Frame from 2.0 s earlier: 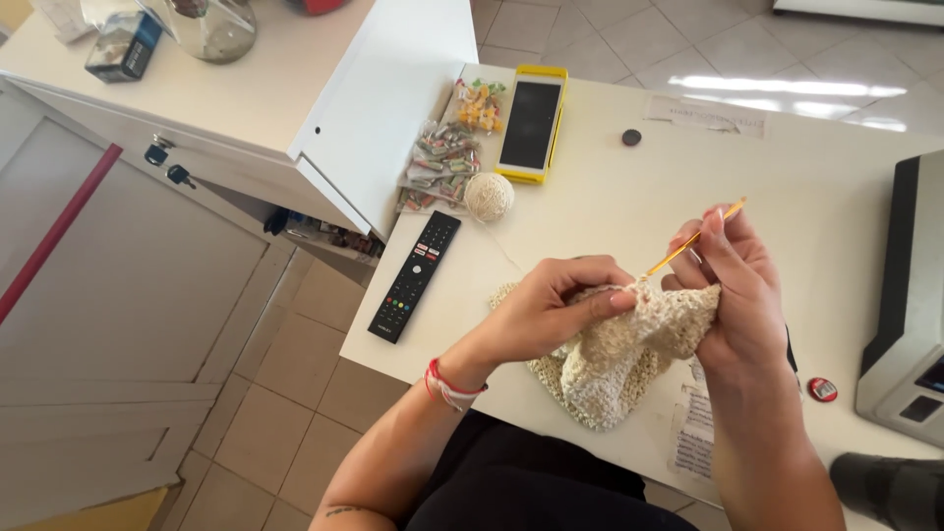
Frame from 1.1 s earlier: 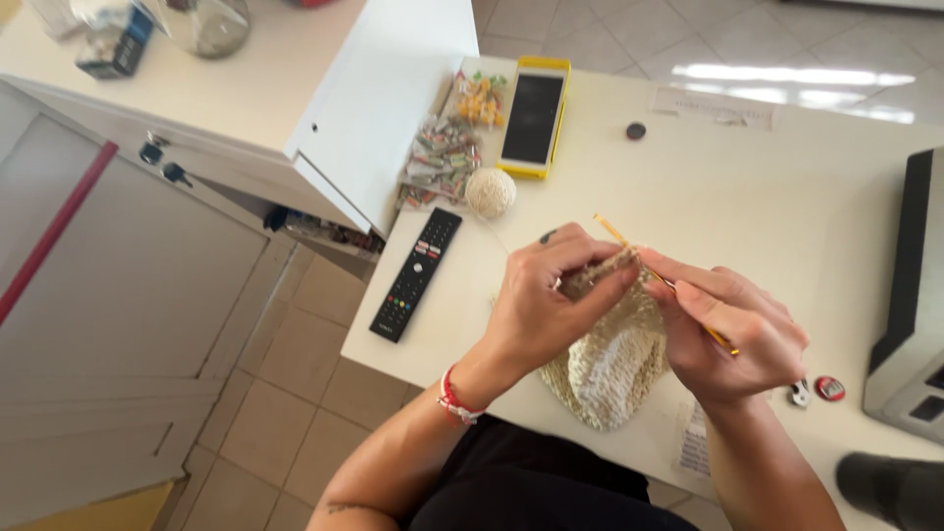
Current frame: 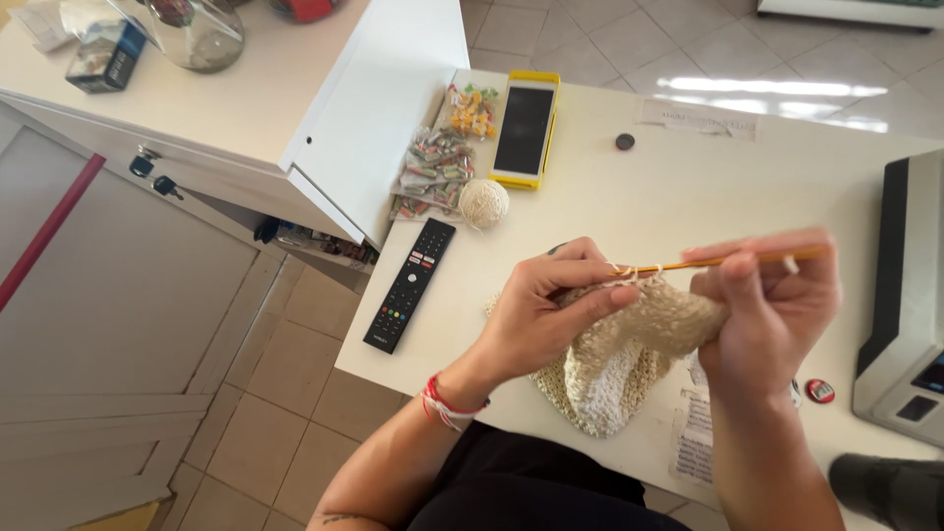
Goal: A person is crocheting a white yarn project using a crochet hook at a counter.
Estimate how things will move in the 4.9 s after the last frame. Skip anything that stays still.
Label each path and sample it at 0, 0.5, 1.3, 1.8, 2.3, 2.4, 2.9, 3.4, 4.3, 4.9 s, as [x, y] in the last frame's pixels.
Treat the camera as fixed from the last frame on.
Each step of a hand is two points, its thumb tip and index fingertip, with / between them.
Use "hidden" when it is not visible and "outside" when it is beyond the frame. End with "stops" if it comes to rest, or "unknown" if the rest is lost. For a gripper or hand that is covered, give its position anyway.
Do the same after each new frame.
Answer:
orange-gold crochet hook: [715, 261] [691, 250] [711, 311] [647, 311] [726, 251] [703, 252] [664, 272] [735, 247] [669, 244] [661, 232]
cream crocheted piece: [617, 348] [612, 358] [607, 344] [598, 353] [609, 340] [610, 340] [599, 344] [613, 350] [599, 338] [612, 334]
left hand: [631, 296]/[634, 299] [614, 305]/[627, 320] [609, 273]/[598, 279] [616, 278]/[611, 263] [610, 274]/[625, 262] [611, 276]/[622, 251] [615, 269]/[625, 245] [630, 302]/[629, 310] [556, 276]/[557, 256] [598, 308]/[561, 289]
right hand: [743, 259]/[748, 259] [708, 225]/[711, 224] [701, 309]/[755, 312] [638, 309]/[671, 327] [753, 231]/[766, 244] [732, 236]/[744, 252] [667, 281]/[672, 275] [761, 232]/[763, 232] [676, 229]/[686, 237] [677, 213]/[688, 229]

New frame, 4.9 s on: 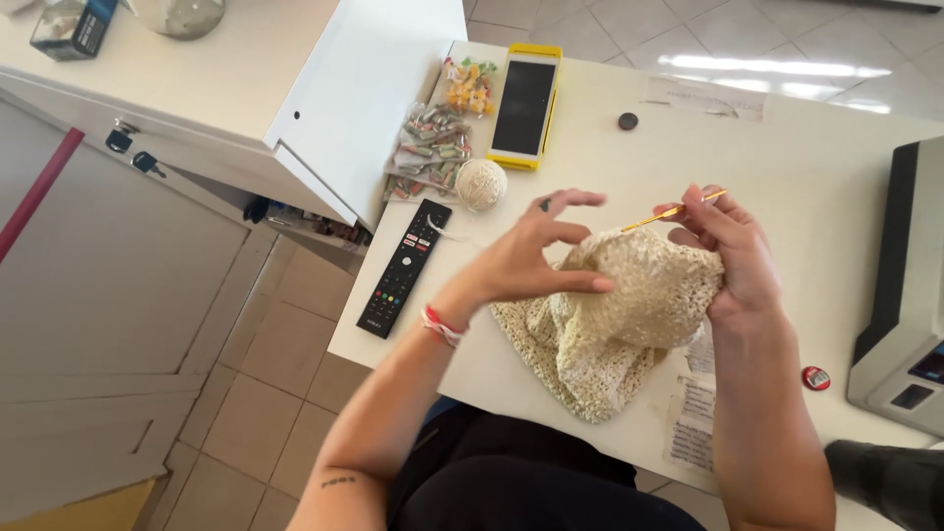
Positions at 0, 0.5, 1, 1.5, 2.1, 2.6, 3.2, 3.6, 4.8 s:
orange-gold crochet hook: [671, 212] [688, 215] [726, 236] [708, 272] [683, 278] [668, 244] [694, 227] [646, 264] [697, 235]
cream crocheted piece: [617, 317] [617, 316] [610, 315] [601, 320] [598, 319] [604, 323] [606, 320] [597, 325] [609, 334]
left hand: [605, 290]/[566, 271] [614, 247]/[626, 250] [603, 236]/[589, 260] [595, 238]/[589, 250] [593, 239]/[602, 234] [609, 249]/[621, 241] [602, 250]/[607, 243] [607, 248]/[621, 217] [623, 279]/[611, 285]
right hand: [689, 193]/[699, 210] [712, 198]/[735, 217] [738, 217]/[769, 238] [708, 266]/[749, 280] [683, 272]/[715, 293] [684, 252]/[700, 265] [715, 215]/[731, 232] [647, 256]/[663, 273] [723, 214]/[737, 231]

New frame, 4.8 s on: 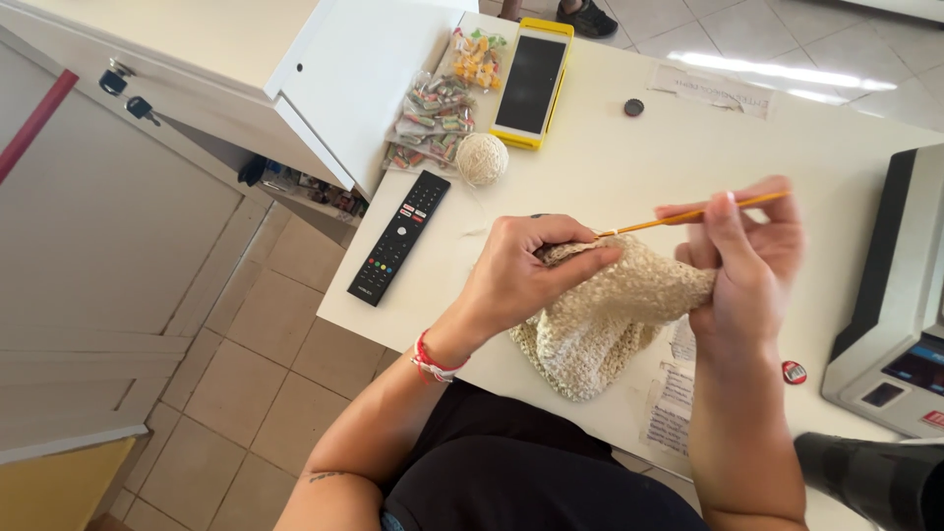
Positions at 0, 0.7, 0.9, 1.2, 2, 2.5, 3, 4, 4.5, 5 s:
orange-gold crochet hook: [693, 215] [620, 253] [638, 221] [697, 205] [724, 223] [696, 214] [651, 233] [715, 222] [739, 234] [698, 272]
cream crocheted piece: [599, 310] [579, 312] [585, 304] [593, 300] [601, 301] [595, 302] [590, 307] [599, 324] [611, 313] [598, 312]
left hand: [617, 255]/[605, 261] [595, 223]/[588, 220] [596, 226]/[597, 208] [592, 231]/[602, 227] [594, 231]/[603, 211] [593, 232]/[605, 208] [596, 232]/[604, 196] [609, 291]/[620, 298] [614, 256]/[622, 235] [605, 237]/[587, 228]
right hand: [721, 195]/[733, 213] [597, 245]/[620, 262] [638, 220]/[667, 240] [724, 194]/[737, 200] [759, 217]/[783, 220] [728, 198]/[738, 218] [660, 238]/[681, 248] [751, 192]/[744, 196] [772, 220]/[783, 228] [734, 286]/[737, 280]

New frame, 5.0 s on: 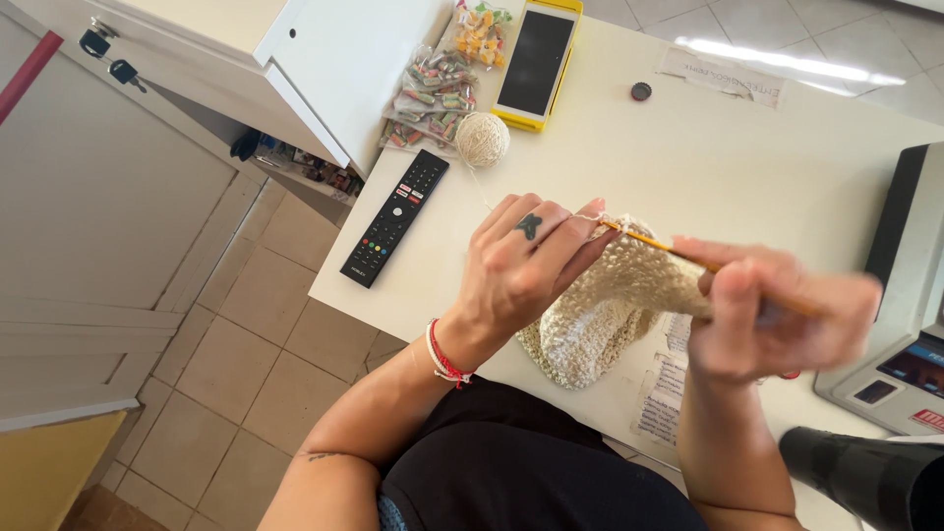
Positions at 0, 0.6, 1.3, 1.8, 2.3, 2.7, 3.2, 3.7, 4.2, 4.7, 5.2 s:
orange-gold crochet hook: [708, 265] [692, 236] [753, 240] [696, 224] [687, 187] [635, 163] [655, 192] [660, 196] [619, 228] [694, 209] [645, 244]
cream crocheted piece: [602, 302] [603, 309] [610, 336] [607, 320] [591, 300] [585, 287] [576, 293] [572, 290] [569, 300] [591, 297] [588, 313]
left hand: [613, 226]/[594, 216] [621, 250]/[629, 232] [635, 333]/[647, 335] [636, 276]/[580, 286] [596, 212]/[592, 225] [556, 185]/[554, 216] [578, 243]/[569, 216] [558, 209]/[566, 210] [585, 235]/[592, 223] [587, 226]/[607, 205] [602, 229]/[610, 207]
right hand: [745, 282]/[748, 275] [732, 240]/[742, 248] [798, 217]/[779, 208] [729, 196]/[743, 218] [612, 275]/[639, 284] [686, 272]/[714, 258] [643, 185]/[635, 182] [636, 187]/[661, 191] [592, 226]/[616, 233] [680, 204]/[715, 211] [624, 246]/[659, 257]

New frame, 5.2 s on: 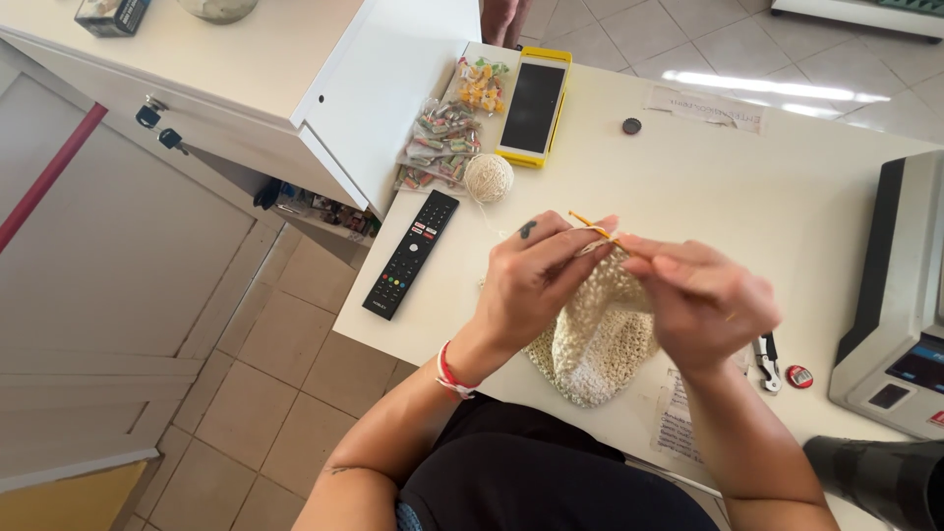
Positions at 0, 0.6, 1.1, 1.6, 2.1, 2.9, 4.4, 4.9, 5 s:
orange-gold crochet hook: [643, 258] [719, 221] [703, 226] [715, 266] [697, 249] [670, 265] [694, 234] [713, 260] [710, 273]
cream crocheted piece: [597, 324] [611, 335] [613, 319] [609, 323] [605, 315] [600, 322] [617, 325] [601, 326] [602, 325]
left hand: [604, 248]/[608, 228] [629, 300]/[635, 309] [622, 270]/[613, 270] [614, 260]/[599, 263] [607, 254]/[611, 249] [609, 254]/[616, 236] [617, 277]/[609, 275] [592, 265]/[597, 261] [593, 264]/[599, 260]
right hand: [624, 262]/[656, 269] [727, 220]/[728, 195] [709, 215]/[724, 224] [702, 261]/[729, 263] [690, 240]/[723, 254] [651, 264]/[671, 260] [708, 222]/[732, 247] [712, 247]/[735, 253] [700, 265]/[726, 268]

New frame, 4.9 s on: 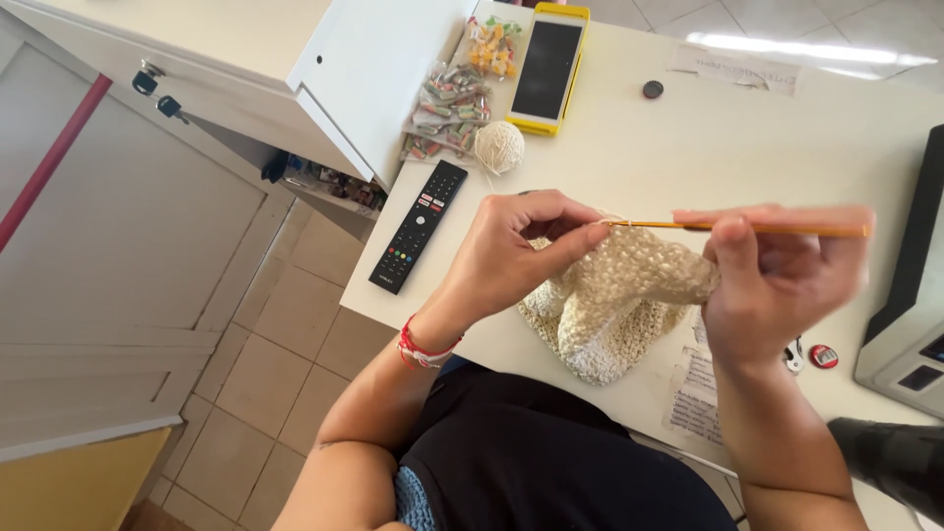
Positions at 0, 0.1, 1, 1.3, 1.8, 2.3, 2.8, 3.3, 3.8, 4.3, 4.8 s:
orange-gold crochet hook: [735, 227] [731, 241] [739, 195] [695, 234] [712, 207] [736, 199] [703, 205] [701, 194] [668, 152] [693, 190] [670, 173]
cream crocheted piece: [611, 298] [611, 297] [606, 291] [606, 288] [618, 294] [614, 312] [620, 307] [619, 292] [608, 276] [602, 294] [593, 286]
left hand: [603, 233]/[608, 230] [604, 232]/[610, 228] [599, 222]/[611, 220] [602, 201]/[605, 173] [626, 238]/[645, 198] [620, 272]/[615, 297] [622, 268]/[626, 282] [623, 249]/[626, 223] [578, 188]/[586, 197] [604, 208]/[610, 215] [552, 212]/[562, 214]
right hand: [734, 213]/[759, 219] [720, 232]/[749, 236] [746, 187]/[756, 184] [684, 240]/[698, 221] [721, 204]/[741, 207] [761, 184]/[755, 178] [718, 183]/[730, 192] [716, 179]/[734, 195] [699, 261]/[750, 278] [668, 185]/[629, 162] [648, 166]/[655, 161]

